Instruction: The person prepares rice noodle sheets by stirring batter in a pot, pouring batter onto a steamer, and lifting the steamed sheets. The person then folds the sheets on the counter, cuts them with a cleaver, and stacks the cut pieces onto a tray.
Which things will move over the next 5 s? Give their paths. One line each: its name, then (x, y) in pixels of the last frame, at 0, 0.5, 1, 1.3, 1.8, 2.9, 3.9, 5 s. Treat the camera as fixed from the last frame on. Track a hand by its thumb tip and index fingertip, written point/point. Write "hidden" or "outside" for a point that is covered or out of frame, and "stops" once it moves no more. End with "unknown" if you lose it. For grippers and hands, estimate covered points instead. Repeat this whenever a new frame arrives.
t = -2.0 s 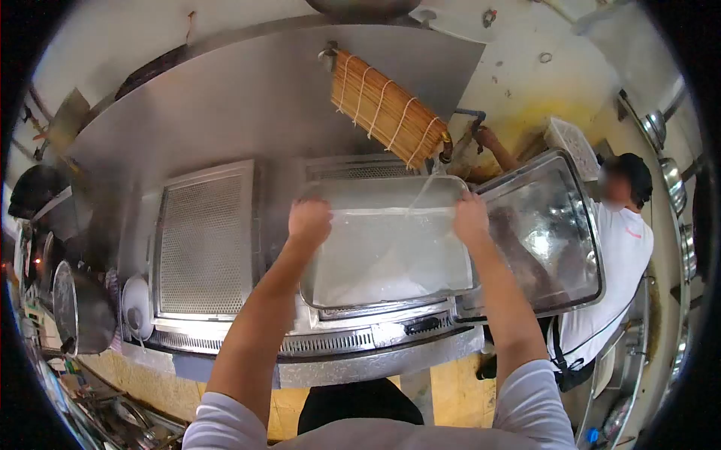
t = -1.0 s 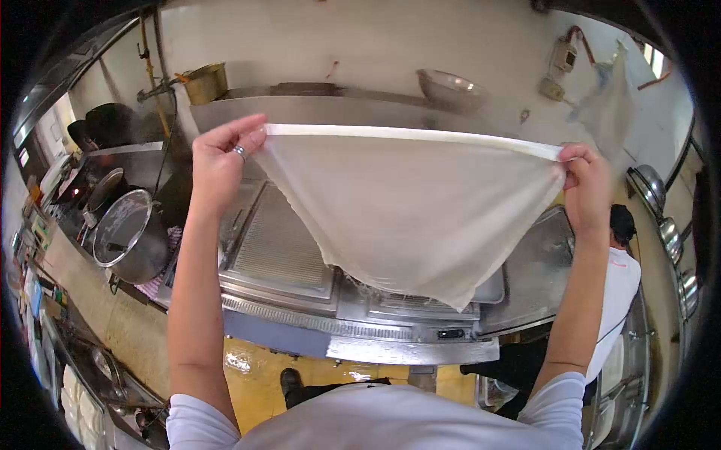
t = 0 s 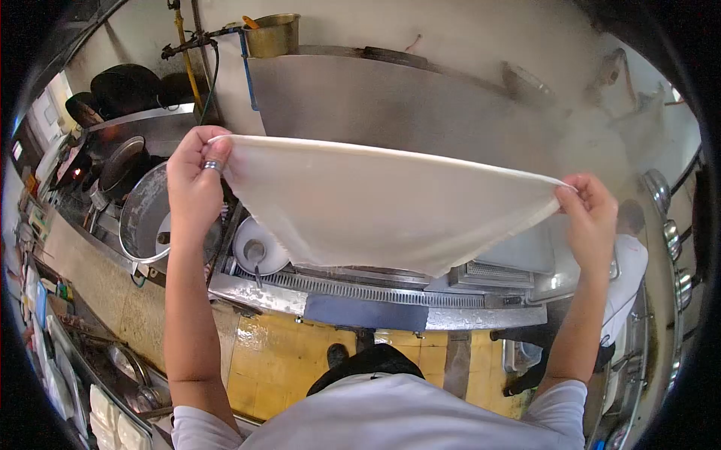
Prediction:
white steaming cloth: (383, 205) (369, 254) (367, 267) (374, 250) (376, 233) (368, 227) stops
left hand: (225, 137)/(228, 141) (279, 194)/(279, 196) (311, 209)/(309, 208) (319, 179)/(317, 178) (325, 158)/(324, 157) (322, 167)/(326, 157) (316, 250)/(317, 240) (327, 274)/(326, 266)
right hand: (563, 189)/(562, 184) (474, 231)/(474, 231) (430, 224)/(431, 225) (433, 206)/(437, 208) (433, 181)/(436, 183) (325, 160)/(323, 159) (415, 261)/(414, 261) (420, 257)/(433, 233)

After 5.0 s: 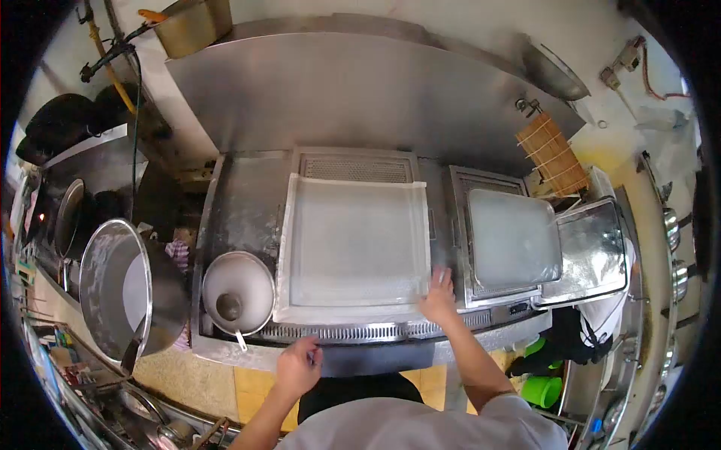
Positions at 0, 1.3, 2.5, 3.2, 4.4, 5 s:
long ladle with wooden handle: (137, 337) (137, 337) (108, 297) (131, 330) (136, 298) (135, 312)
left hand: (319, 352)/(316, 342) (376, 382)/(375, 367) (118, 370)/(114, 362) stops
right hand: (424, 295)/(439, 264) (479, 279)/(485, 277) (83, 316)/(85, 301) (111, 366)/(116, 362) (142, 344)/(137, 327) (139, 354)/(142, 344)

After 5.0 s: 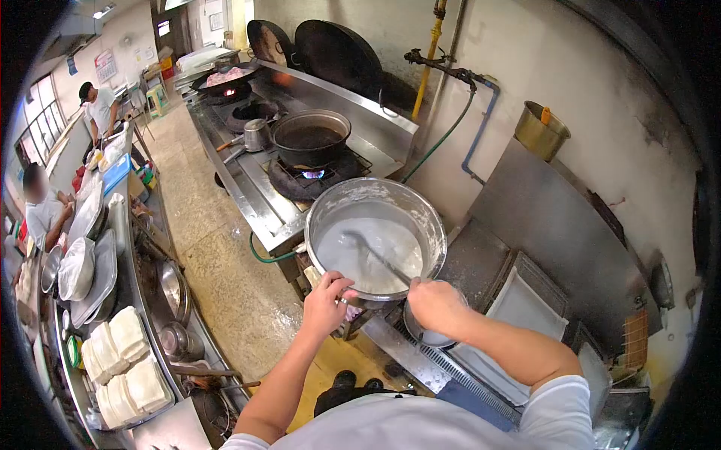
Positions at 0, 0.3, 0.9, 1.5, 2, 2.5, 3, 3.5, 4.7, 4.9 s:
long ladle with wooden handle: (389, 265) (416, 264) (404, 273) (417, 269) (433, 278) (394, 225) (350, 208) (314, 228) (321, 262) (439, 243)
small metal measuring cup: (424, 318) (424, 318) (424, 318) (424, 318) (424, 318) (423, 318) (466, 278) (386, 227) (382, 236) (405, 240)
left hand: (354, 293)/(351, 285) (353, 295)/(351, 286) (358, 295)/(354, 286) (389, 304)/(385, 286) (461, 285)/(466, 283) (404, 206)/(406, 201) (355, 190)/(353, 184) (316, 214)/(317, 207) (307, 268)/(299, 262) (341, 304)/(334, 301)
right hand: (425, 302)/(427, 297) (454, 290)/(453, 286) (426, 292)/(432, 303) (458, 333)/(457, 315) (461, 343)/(463, 320) (418, 336)/(422, 338) (457, 298)/(455, 298) (402, 233)/(403, 232) (395, 251)/(398, 256) (422, 255)/(421, 261)

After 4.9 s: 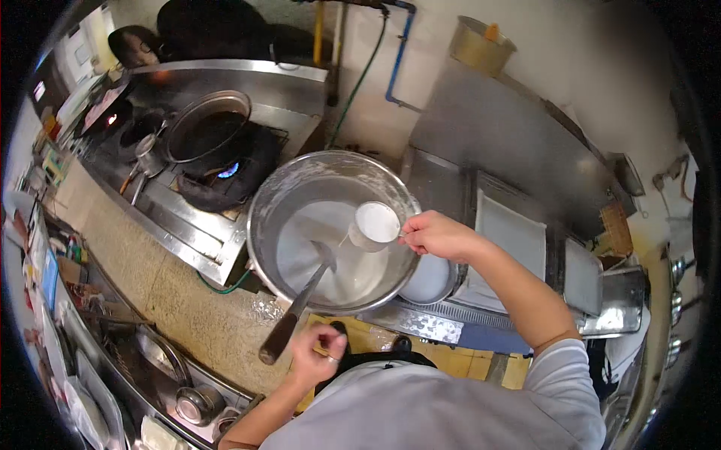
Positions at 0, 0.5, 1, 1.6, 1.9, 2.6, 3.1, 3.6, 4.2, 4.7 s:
small metal measuring cup: (375, 225) (514, 253) (542, 259) (532, 264) (531, 267) (542, 235) (559, 248) (558, 256) (536, 208) (530, 222)
left hand: (344, 337)/(334, 336) (477, 312)/(474, 302) (504, 310)/(505, 299) (501, 304)/(503, 293) (491, 303)/(495, 291) (497, 289)/(494, 282) (512, 255)/(498, 236) (512, 242)/(501, 226) (420, 283)/(419, 275) (429, 293)/(429, 286)
right hand: (406, 241)/(408, 248) (525, 272)/(526, 279) (541, 273)/(541, 277) (531, 278)/(531, 282) (532, 284)/(531, 286) (536, 255)/(538, 247) (552, 278)/(552, 264) (552, 287)/(552, 273) (538, 235)/(538, 222) (527, 250)/(525, 243)

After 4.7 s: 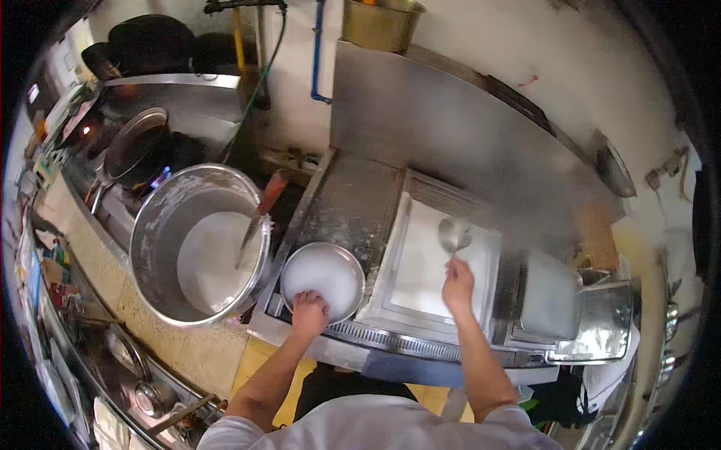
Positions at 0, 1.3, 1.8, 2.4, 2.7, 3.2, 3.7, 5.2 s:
small metal measuring cup: (454, 234) (315, 296) stops
steel steamer lid: hidden outside outside outside outside (438, 389) (478, 294) (443, 250)
white towel with blue patch: hidden hidden hidden outside outside (430, 400) (490, 273) (455, 232)
left hand: (325, 313)/(326, 305) outside outside outside outside outside (418, 388)/(416, 379) (398, 329)/(394, 320)
right hand: (451, 271)/(449, 261) outside outside outside outside (447, 392)/(454, 378) (501, 277)/(512, 263) (464, 236)/(477, 231)

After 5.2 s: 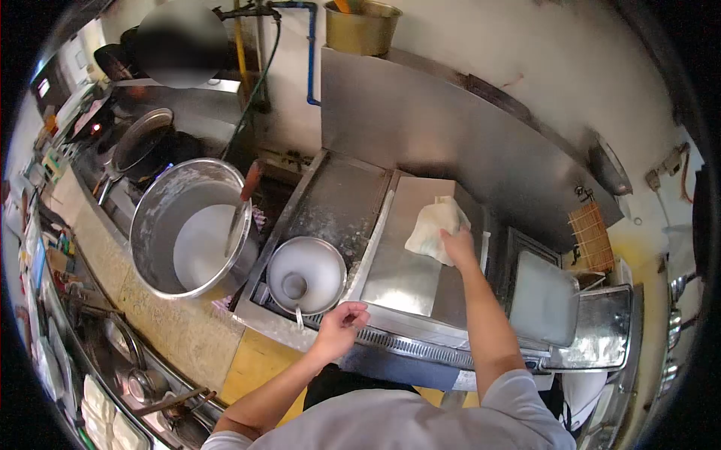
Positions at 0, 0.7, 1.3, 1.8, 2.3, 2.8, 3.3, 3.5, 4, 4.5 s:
white steaming cloth: outside outside outside outside outside outside (390, 446) (435, 434) (548, 379) (564, 301)
left hand: (366, 317)/(365, 308) (363, 432)/(355, 424) outside outside outside outside outside outside (582, 399)/(594, 391) (569, 322)/(568, 315)
right hand: (445, 232)/(459, 228) (365, 429)/(358, 419) outside outside outside outside outside outside (592, 370)/(594, 368) (592, 324)/(594, 315)

